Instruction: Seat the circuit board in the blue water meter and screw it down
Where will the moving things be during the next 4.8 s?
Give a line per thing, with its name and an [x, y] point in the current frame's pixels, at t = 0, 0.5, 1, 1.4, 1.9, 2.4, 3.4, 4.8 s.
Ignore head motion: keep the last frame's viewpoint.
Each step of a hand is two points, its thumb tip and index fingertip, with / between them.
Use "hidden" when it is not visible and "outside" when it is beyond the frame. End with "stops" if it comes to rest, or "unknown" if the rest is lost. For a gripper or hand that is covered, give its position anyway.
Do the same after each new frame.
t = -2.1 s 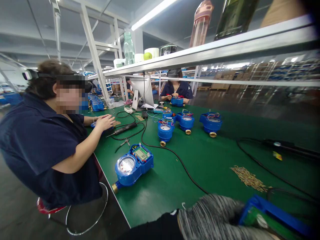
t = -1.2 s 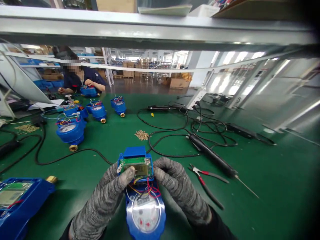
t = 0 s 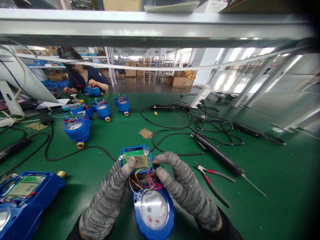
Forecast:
green LCD circuit board in blue tray: [137, 161] [138, 162] [141, 165] [144, 167] [143, 167] [137, 162] [140, 163] [140, 163]
blue water meter: [152, 203] [154, 203] [158, 205] [159, 206] [160, 206] [155, 205] [153, 207] [153, 208]
left hand: [133, 163]/[136, 156] [136, 161]/[140, 152] [139, 164]/[147, 157] [140, 167]/[143, 151] [139, 165]/[146, 157] [137, 169]/[137, 160] [146, 162]/[145, 158] [145, 163]/[143, 157]
right hand: [161, 169]/[157, 163] [158, 168]/[160, 171] [158, 165]/[160, 168] [159, 166]/[161, 167] [157, 168]/[159, 164] [166, 180]/[168, 169] [161, 171]/[159, 171] [161, 176]/[153, 175]

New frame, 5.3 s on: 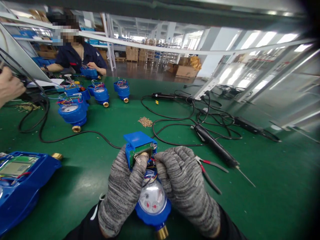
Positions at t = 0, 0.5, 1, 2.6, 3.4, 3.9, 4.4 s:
green LCD circuit board in blue tray: [141, 149] [143, 149] [144, 152] hidden [136, 152] [140, 148] [150, 151]
blue water meter: [153, 194] [155, 195] [155, 192] hidden [156, 198] [156, 197] [148, 200]
left hand: [148, 152]/[142, 144] [151, 155]/[145, 146] [152, 154]/[150, 147] unknown
right hand: [161, 162]/[156, 159] [160, 160]/[156, 160] [163, 157]/[163, 160] [170, 161]/[170, 157] [163, 166]/[159, 155] [158, 158]/[151, 151] [165, 153]/[155, 146]

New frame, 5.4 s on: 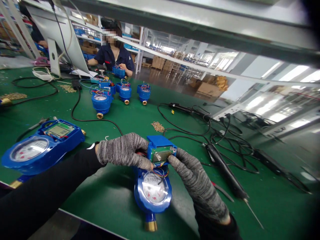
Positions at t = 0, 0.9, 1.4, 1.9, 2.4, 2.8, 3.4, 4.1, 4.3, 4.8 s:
green LCD circuit board in blue tray: [162, 151] [164, 151] [163, 152] [162, 154] [163, 155] [161, 151] [161, 149] [163, 146] [163, 146] [165, 143]
left hand: [153, 170]/[158, 165] [152, 158]/[149, 163] [157, 160]/[161, 158] [162, 163]/[167, 155] [163, 162]/[164, 158] [156, 166]/[164, 157] [152, 156]/[147, 149] [151, 158]/[152, 157] [147, 153]/[148, 150] [152, 155]/[151, 156]
right hand: [172, 156]/[168, 158] [177, 167]/[175, 155] [170, 157]/[166, 148] [173, 158]/[164, 153] [171, 159]/[165, 149] [169, 155]/[163, 154] [170, 155]/[161, 148] [172, 152]/[166, 158] [173, 150]/[170, 163] [173, 148]/[167, 156]

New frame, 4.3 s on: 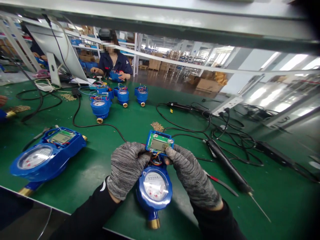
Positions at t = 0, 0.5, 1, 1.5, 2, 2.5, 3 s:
left hand: [146, 152]/[146, 150] [150, 155]/[149, 155] [153, 163]/[155, 164] [147, 169]/[146, 167] [143, 157]/[140, 162] [147, 165]/[148, 159] [141, 162]/[141, 160]
right hand: [169, 148]/[167, 160] [170, 146]/[164, 154] [170, 146]/[164, 151] [171, 147]/[165, 154] [172, 149]/[169, 160] stops

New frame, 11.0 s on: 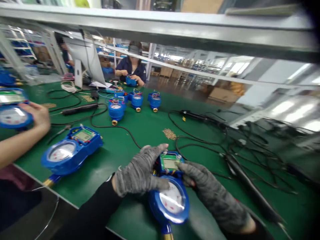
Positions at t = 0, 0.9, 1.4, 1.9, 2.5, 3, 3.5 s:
left hand: [174, 188]/[169, 147] [172, 172]/[168, 151] [172, 172]/[168, 151] [173, 174]/[167, 152] [171, 172]/[166, 151] [165, 187]/[166, 151] [158, 181]/[164, 178]
right hand: [191, 179]/[186, 172] [182, 165]/[185, 177] [184, 176]/[182, 172] [181, 178]/[178, 173] [182, 173]/[178, 152] [172, 177]/[171, 156] [169, 175]/[171, 157]

